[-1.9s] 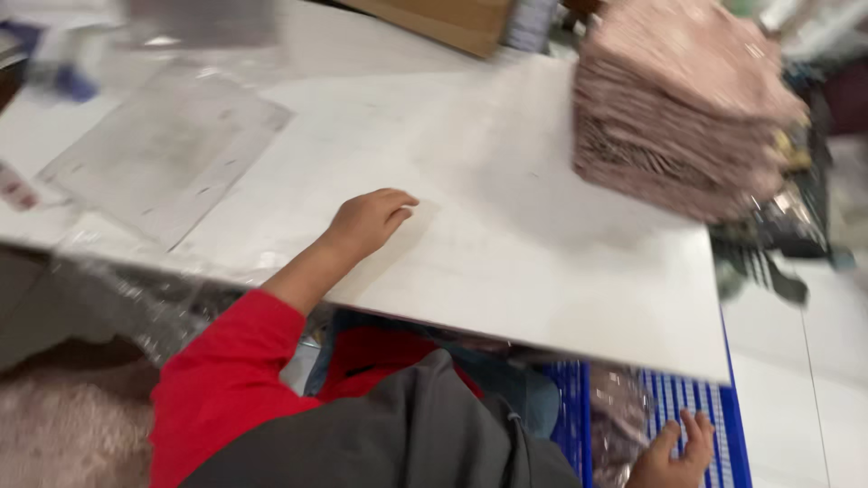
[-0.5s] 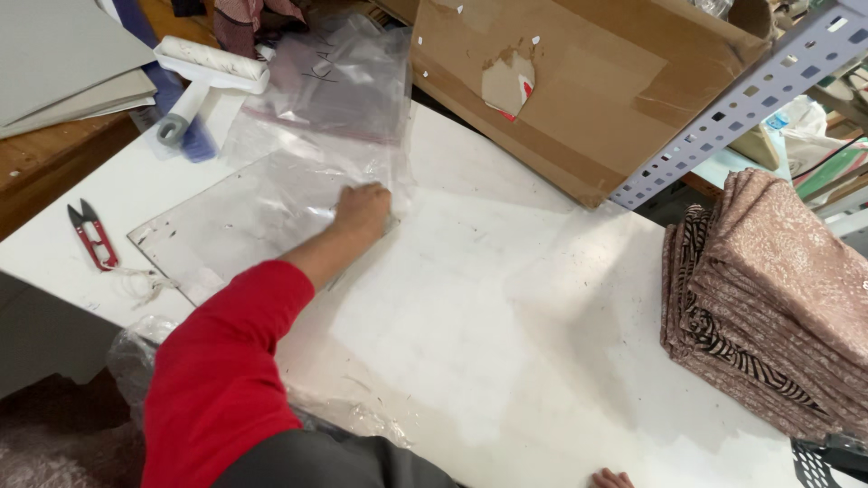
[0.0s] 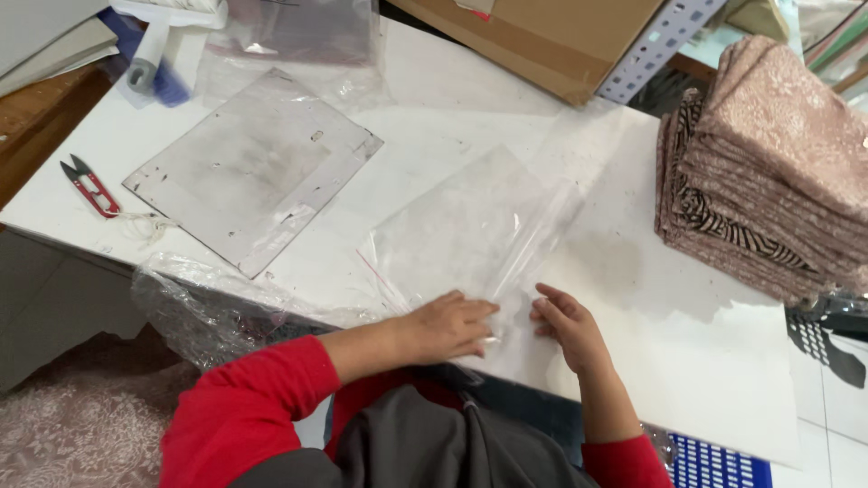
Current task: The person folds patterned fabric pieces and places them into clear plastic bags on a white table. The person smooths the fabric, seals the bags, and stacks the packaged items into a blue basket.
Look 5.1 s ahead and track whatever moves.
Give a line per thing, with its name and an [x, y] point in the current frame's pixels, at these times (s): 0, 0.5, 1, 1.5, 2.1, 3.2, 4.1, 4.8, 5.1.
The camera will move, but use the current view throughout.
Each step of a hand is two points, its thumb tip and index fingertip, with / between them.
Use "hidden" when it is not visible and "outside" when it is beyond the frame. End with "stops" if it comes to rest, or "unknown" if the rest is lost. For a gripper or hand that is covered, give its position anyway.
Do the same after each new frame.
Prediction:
clear plastic bag: [468, 244] [502, 254] [506, 249] [528, 256] [502, 222] [512, 270] stops
folded pink floral fabric: [800, 129] [800, 129] [800, 129] [800, 129] [800, 129] [794, 136] [544, 331] [592, 266] [647, 159]
left hand: [478, 355]/[489, 332] [423, 304]/[431, 281] [442, 300]/[441, 301] [453, 279]/[461, 280] [436, 202]/[424, 185] [786, 161]/[807, 167] [521, 417]/[542, 404] [593, 171]/[608, 174] [589, 173]/[597, 173]
right hand: [545, 297]/[543, 282] [490, 325]/[487, 311] [500, 310]/[504, 305] [548, 288]/[541, 285] [537, 286]/[548, 267] [680, 293]/[671, 279] [631, 422]/[625, 393] [727, 223]/[734, 195] [758, 233]/[762, 206]

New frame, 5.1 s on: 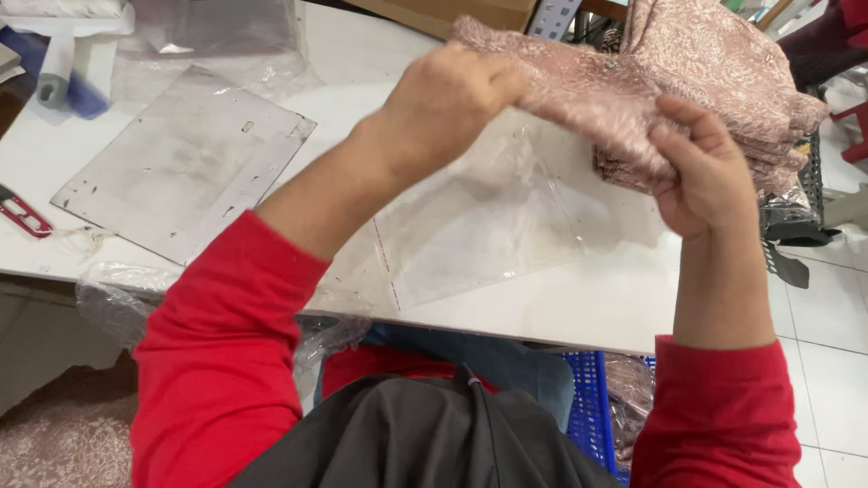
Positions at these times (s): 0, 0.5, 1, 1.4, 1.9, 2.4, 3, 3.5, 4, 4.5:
clear plastic bag: [468, 217] [468, 217] [468, 217] [468, 217] [468, 217] [468, 217] [468, 217] [468, 217] [459, 210] [462, 198]
folded pink floral fabric: [570, 92] [472, 242] [471, 242] [466, 232] [463, 217] [468, 220] [469, 221] [472, 219] [462, 215] [347, 196]
left hand: [491, 95]/[498, 95] [413, 202]/[409, 200] [441, 179]/[437, 181] [404, 155]/[398, 145] [400, 141]/[389, 131] [407, 164]/[393, 165] [429, 177]/[409, 133] [422, 179]/[433, 168] [402, 180]/[413, 166] [271, 167]/[279, 152]
right hand: [662, 133]/[662, 107] [565, 254]/[575, 230] [543, 216]/[549, 198] [519, 172]/[523, 161] [516, 157]/[523, 143] [537, 191]/[561, 202] [517, 205]/[539, 204] [521, 192]/[533, 191] [544, 202]/[551, 189] [534, 238]/[541, 207]

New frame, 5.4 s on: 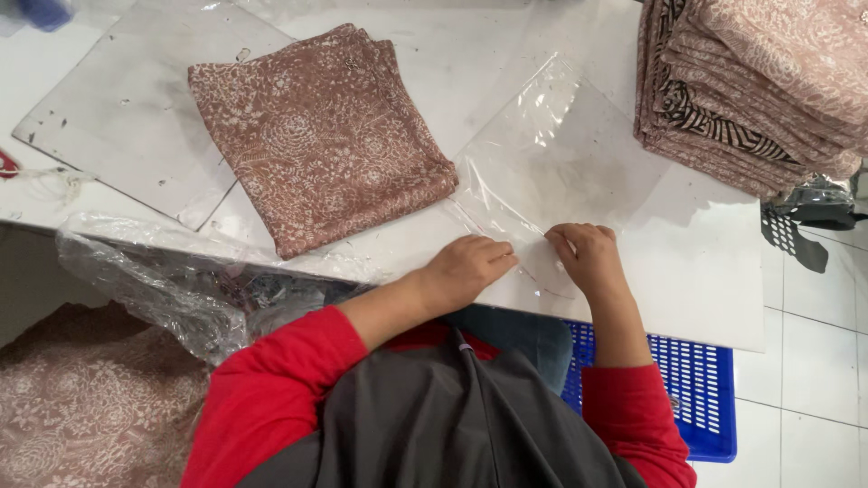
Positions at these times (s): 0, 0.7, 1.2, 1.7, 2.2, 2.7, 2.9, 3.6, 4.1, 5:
clear plastic bag: [556, 176] [558, 183] [568, 157] [586, 173] [556, 185] [546, 159] [546, 159] [546, 159] [546, 159] [545, 147]
folded pink floral fabric: [323, 138] [323, 138] [323, 138] [323, 138] [323, 138] [330, 133] [328, 128] [312, 129] [304, 132] [447, 241]
left hand: [498, 271]/[516, 257] [337, 172]/[330, 150] [451, 268]/[448, 220] [513, 279]/[534, 250] [504, 277]/[514, 242] [237, 109]/[221, 120] [248, 98]/[235, 103] [275, 81]/[277, 81] [303, 80]/[295, 73] [446, 251]/[468, 241]
right hand: [552, 237]/[552, 237] [548, 182]/[546, 173] [527, 171]/[526, 167] [625, 276]/[618, 271] [728, 314]/[766, 312] [414, 102]/[435, 107] [382, 100]/[407, 94] [342, 79]/[363, 42] [307, 181]/[291, 139] [565, 224]/[568, 219]

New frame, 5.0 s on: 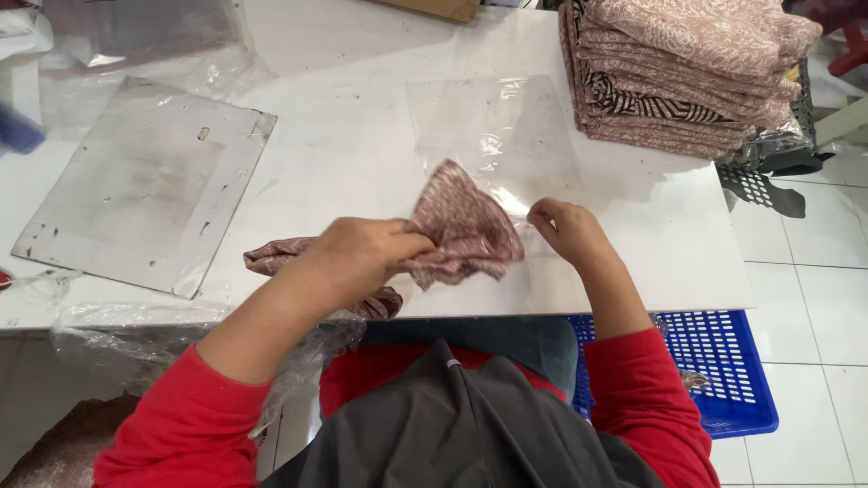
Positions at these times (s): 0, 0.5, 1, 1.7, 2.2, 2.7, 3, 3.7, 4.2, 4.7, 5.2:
clear plastic bag: [495, 152] [492, 158] [490, 176] [503, 143] [501, 142] [509, 144] [512, 126] [527, 133] [527, 133] [526, 125] [504, 115]
folded pink floral fabric: [400, 251] [453, 287] [458, 278] [427, 221] [422, 227] [410, 209] [417, 197] [437, 179] [436, 186] [425, 200] [425, 197]
left hand: [409, 263]/[427, 249] [487, 292]/[483, 295] [485, 285]/[488, 284] [441, 221]/[449, 201] [458, 210]/[455, 200] [463, 177]/[471, 172] [472, 163]/[478, 161] [462, 151]/[469, 142] [469, 157]/[471, 153] [484, 162]/[482, 162] [490, 152]/[492, 120]
right hand: [531, 219]/[534, 214] [504, 211]/[503, 208] [527, 209]/[526, 170] [523, 194]/[519, 178] [507, 177]/[503, 157] [474, 168]/[469, 143] [466, 175]/[455, 146] [574, 207]/[563, 191] [508, 202]/[451, 209] [477, 134]/[477, 127] [469, 160]/[463, 145]

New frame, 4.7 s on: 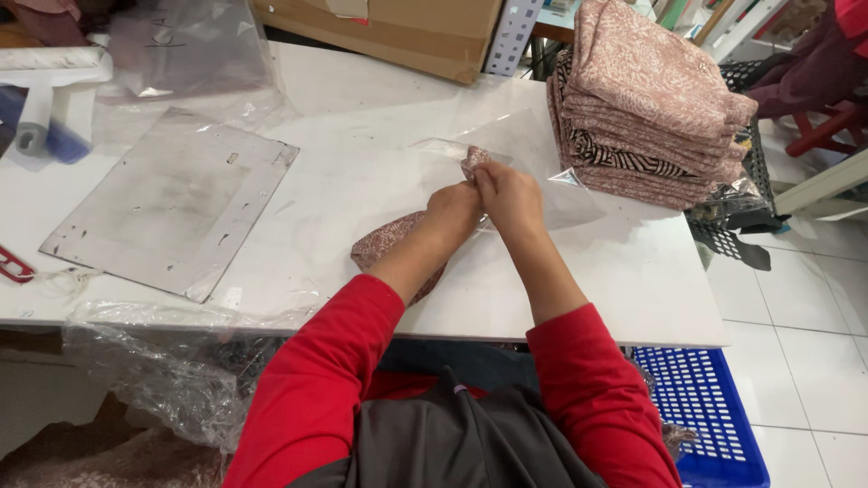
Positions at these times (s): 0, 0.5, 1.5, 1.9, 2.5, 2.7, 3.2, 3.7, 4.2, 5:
clear plastic bag: [518, 169] [500, 159] [493, 164] [484, 160] [486, 166] [480, 166] [475, 161] [481, 173] [478, 161] [480, 175]
folded pink floral fabric: [427, 228] [427, 223] [443, 237] [434, 238] [427, 234] [416, 233] [424, 227] [429, 214] stops
left hand: [480, 199]/[478, 200] [486, 189]/[489, 163] [469, 215]/[469, 186] [435, 270]/[443, 220] [368, 198]/[373, 197] [341, 195]/[342, 193] [449, 216]/[459, 188] [470, 179]/[469, 136] [477, 181]/[467, 139] [469, 180]/[446, 146]
right hand: [476, 172]/[476, 167] [468, 193]/[464, 180] [475, 202]/[472, 188] [471, 200]/[469, 188] [470, 199]/[466, 186] [460, 194]/[456, 181] [451, 201]/[449, 186] [441, 217]/[437, 198] [447, 223]/[438, 204] [441, 249]/[448, 221]

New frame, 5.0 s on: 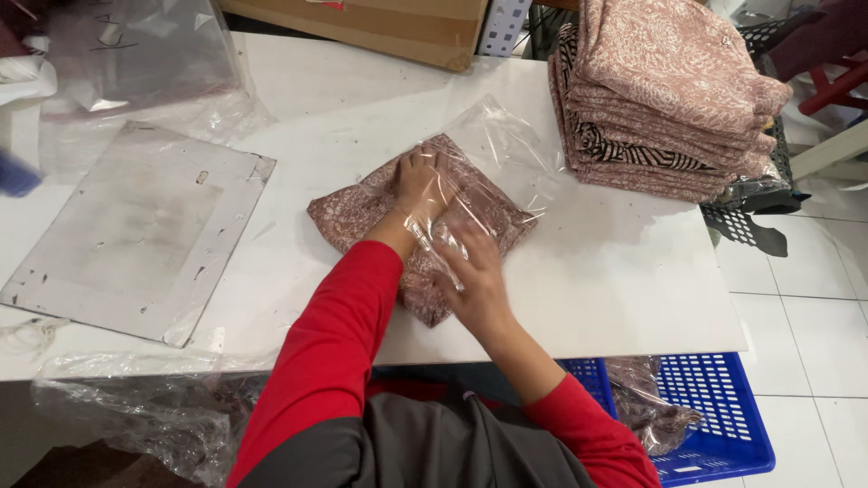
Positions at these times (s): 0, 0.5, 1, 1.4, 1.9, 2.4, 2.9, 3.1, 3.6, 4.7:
clear plastic bag: [477, 183] [478, 175] [482, 172] [478, 189] [487, 200] [467, 225] [464, 191] [465, 186] [467, 183] [475, 187]
folded pink floral fabric: [423, 226] [425, 224] [460, 227] [463, 253] [470, 259] [456, 289] [450, 262] [451, 251] [450, 251] [459, 249]
left hand: [466, 182]/[440, 143] [473, 187]/[459, 135] [395, 211]/[392, 184] [385, 254]/[387, 245] [396, 265]/[391, 241] [372, 304]/[373, 295] [370, 276]/[366, 261] [461, 336]/[469, 317] [510, 349]/[522, 306] [384, 245]/[383, 238]
right hand: [438, 270]/[443, 240] [503, 225]/[544, 195] [536, 242]/[590, 208] [544, 267]/[571, 238] [552, 280]/[568, 258] [544, 316]/[556, 293] [542, 298]/[556, 274] [530, 303]/[542, 270] [536, 285]/[534, 283] [541, 280]/[544, 279]

